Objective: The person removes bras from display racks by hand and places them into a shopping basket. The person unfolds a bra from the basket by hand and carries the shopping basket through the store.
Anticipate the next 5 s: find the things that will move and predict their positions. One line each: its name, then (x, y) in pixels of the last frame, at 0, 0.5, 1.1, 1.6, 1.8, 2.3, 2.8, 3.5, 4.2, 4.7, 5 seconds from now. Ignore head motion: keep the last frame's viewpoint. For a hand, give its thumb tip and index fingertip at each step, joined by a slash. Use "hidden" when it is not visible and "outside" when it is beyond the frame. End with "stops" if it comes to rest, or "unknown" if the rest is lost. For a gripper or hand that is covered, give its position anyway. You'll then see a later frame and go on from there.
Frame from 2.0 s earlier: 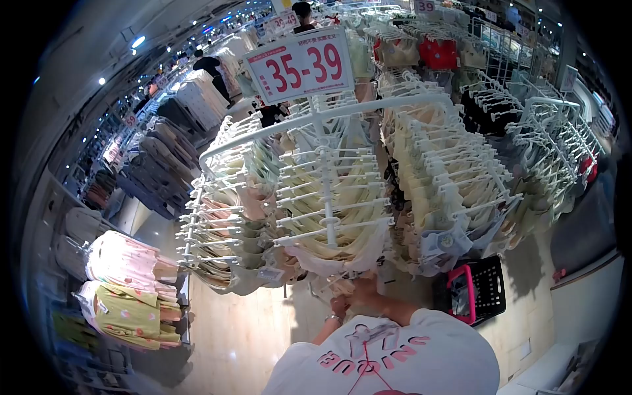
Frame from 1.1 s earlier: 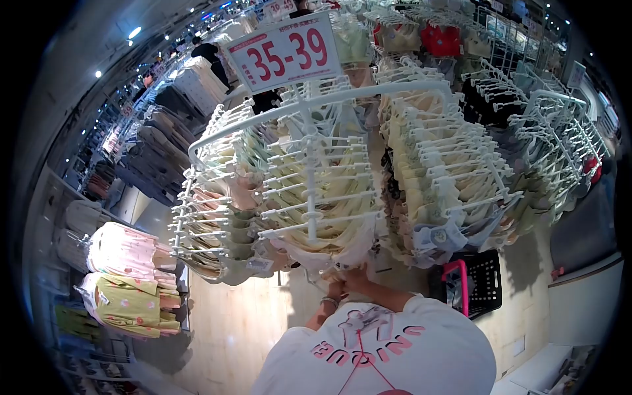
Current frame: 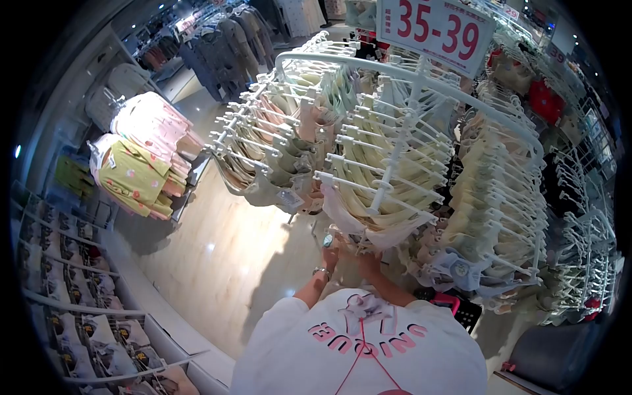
beige bra: (348, 247) (348, 253) (350, 256) (351, 257) (351, 257) (348, 250) (356, 247) stops
left hand: (337, 249)/(335, 248) (335, 249)/(336, 248) (329, 251)/(336, 254) (332, 246)/(340, 246) (335, 247)/(340, 245) (337, 246)/(342, 243) (342, 243)/(349, 243) (338, 240)/(345, 237) (340, 242)/(346, 240) (328, 242)/(335, 240) (326, 243)/(332, 242)
right hand: (361, 263)/(362, 256) (360, 263)/(362, 261) (362, 255)/(363, 254) (366, 258)/(370, 257) (370, 257)/(373, 255) (368, 254)/(374, 244) (371, 262)/(356, 267) (385, 263)/(382, 263) (387, 263)/(386, 260) stops

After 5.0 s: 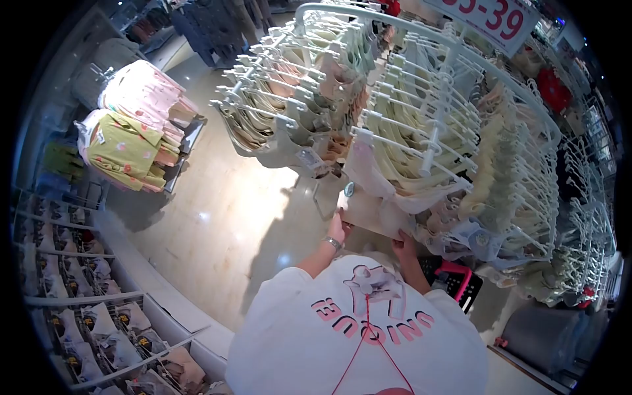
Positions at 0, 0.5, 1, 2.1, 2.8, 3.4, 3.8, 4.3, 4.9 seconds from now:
left hand: (341, 208)/(347, 207) (341, 216)/(344, 218) (341, 223)/(342, 222) (342, 226)/(342, 228) (346, 222)/(343, 226) (341, 230)/(343, 230) (334, 203)/(339, 203) (363, 185)/(371, 184) (360, 186)/(371, 185)
right hand: (401, 230)/(403, 227) (398, 238)/(398, 235) (396, 239)/(401, 242) (398, 243)/(400, 244) (402, 242)/(400, 242) (410, 233)/(408, 234) (413, 206)/(409, 207) (417, 199)/(410, 195) (427, 206)/(421, 203)

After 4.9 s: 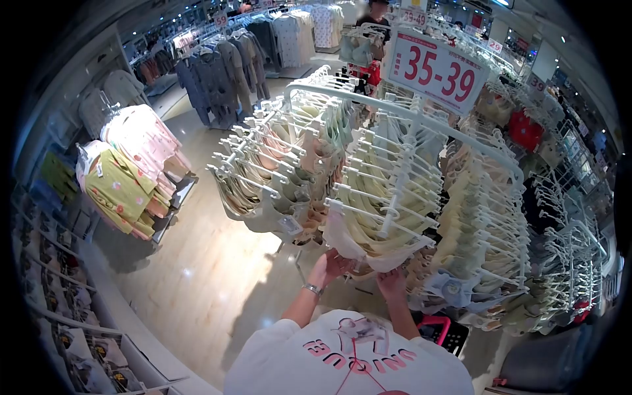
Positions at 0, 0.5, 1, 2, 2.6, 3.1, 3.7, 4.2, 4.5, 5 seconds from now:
left hand: (335, 250)/(345, 249) (325, 246)/(336, 252) (338, 250)/(346, 250) (340, 258)/(346, 257) (344, 254)/(346, 255) (354, 261)/(360, 259) (360, 265)/(365, 265) (364, 264)/(368, 264) (359, 262)/(362, 261) (349, 253)/(356, 251)
right hand: (399, 264)/(393, 262) (397, 270)/(391, 265) (397, 272)/(391, 268) (389, 273)/(382, 271) (388, 273)/(381, 268) (381, 271)/(376, 266) (384, 272)/(378, 268) (385, 272)/(378, 268) (399, 272)/(394, 267) (397, 271)/(393, 269)

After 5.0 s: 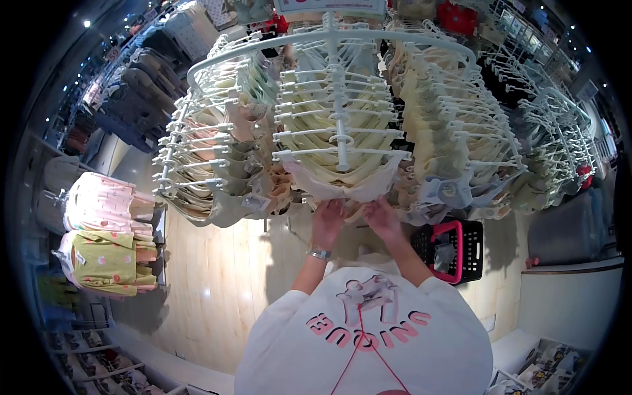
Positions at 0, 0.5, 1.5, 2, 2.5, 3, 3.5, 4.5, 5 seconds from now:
pale pink bra: (344, 191) (338, 188) (340, 183) (329, 187) (333, 187) (341, 194) (337, 195) (343, 194) (344, 196)
left hand: (325, 201)/(331, 196) (327, 202)/(327, 199) (322, 193)/(323, 191) (316, 192)/(321, 190) (319, 196)/(323, 193) (313, 205)/(319, 200) (314, 201)/(320, 191) (316, 201)/(320, 198) (317, 202)/(322, 200)
right hand: (382, 197)/(377, 197) (374, 190)/(370, 189) (373, 183)/(368, 184) (374, 183)/(370, 182) (374, 187)/(372, 185) (377, 191)/(374, 189) (382, 193)/(380, 192) stops

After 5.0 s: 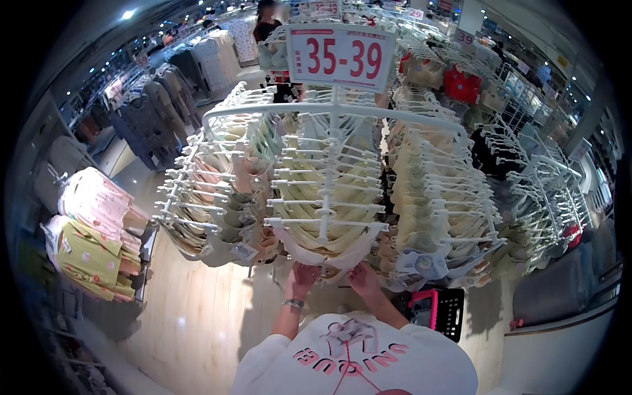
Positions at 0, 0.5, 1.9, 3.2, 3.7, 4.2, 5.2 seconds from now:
left hand: (300, 261)/(305, 259) (313, 265)/(317, 261) (315, 267)/(318, 261) (317, 265)/(321, 266) (317, 265)/(322, 266) (307, 266)/(311, 265) (300, 262)/(303, 261)
right hand: (363, 262)/(358, 261) (346, 266)/(339, 265) (335, 266)/(333, 265) (333, 269)/(329, 269) (334, 269)/(331, 271) (349, 267)/(343, 268) (351, 268)/(344, 267)

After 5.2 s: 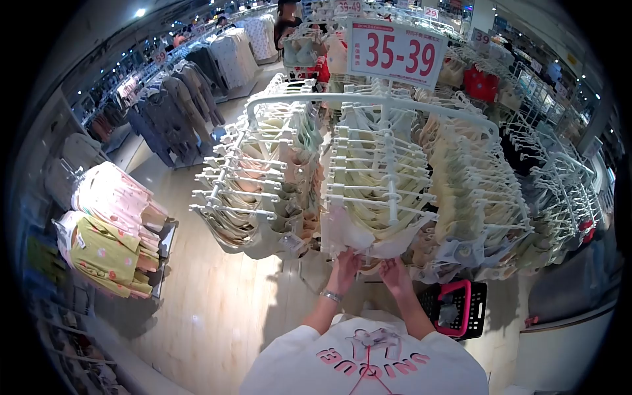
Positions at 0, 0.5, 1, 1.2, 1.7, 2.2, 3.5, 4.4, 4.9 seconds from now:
left hand: (351, 251)/(353, 250) (349, 247)/(352, 250) (350, 243)/(351, 238) (350, 248)/(351, 244) (345, 248)/(347, 247) (279, 282)/(284, 280) (228, 249)/(237, 243) (233, 238)/(241, 235) (224, 234)/(234, 229)
right hand: (398, 257)/(391, 255) (393, 249)/(387, 251) (391, 245)/(386, 246) (391, 244)/(387, 245) (391, 249)/(385, 248) (363, 280)/(361, 283) (291, 244)/(285, 245) (282, 249)/(278, 244) (273, 245)/(273, 237)

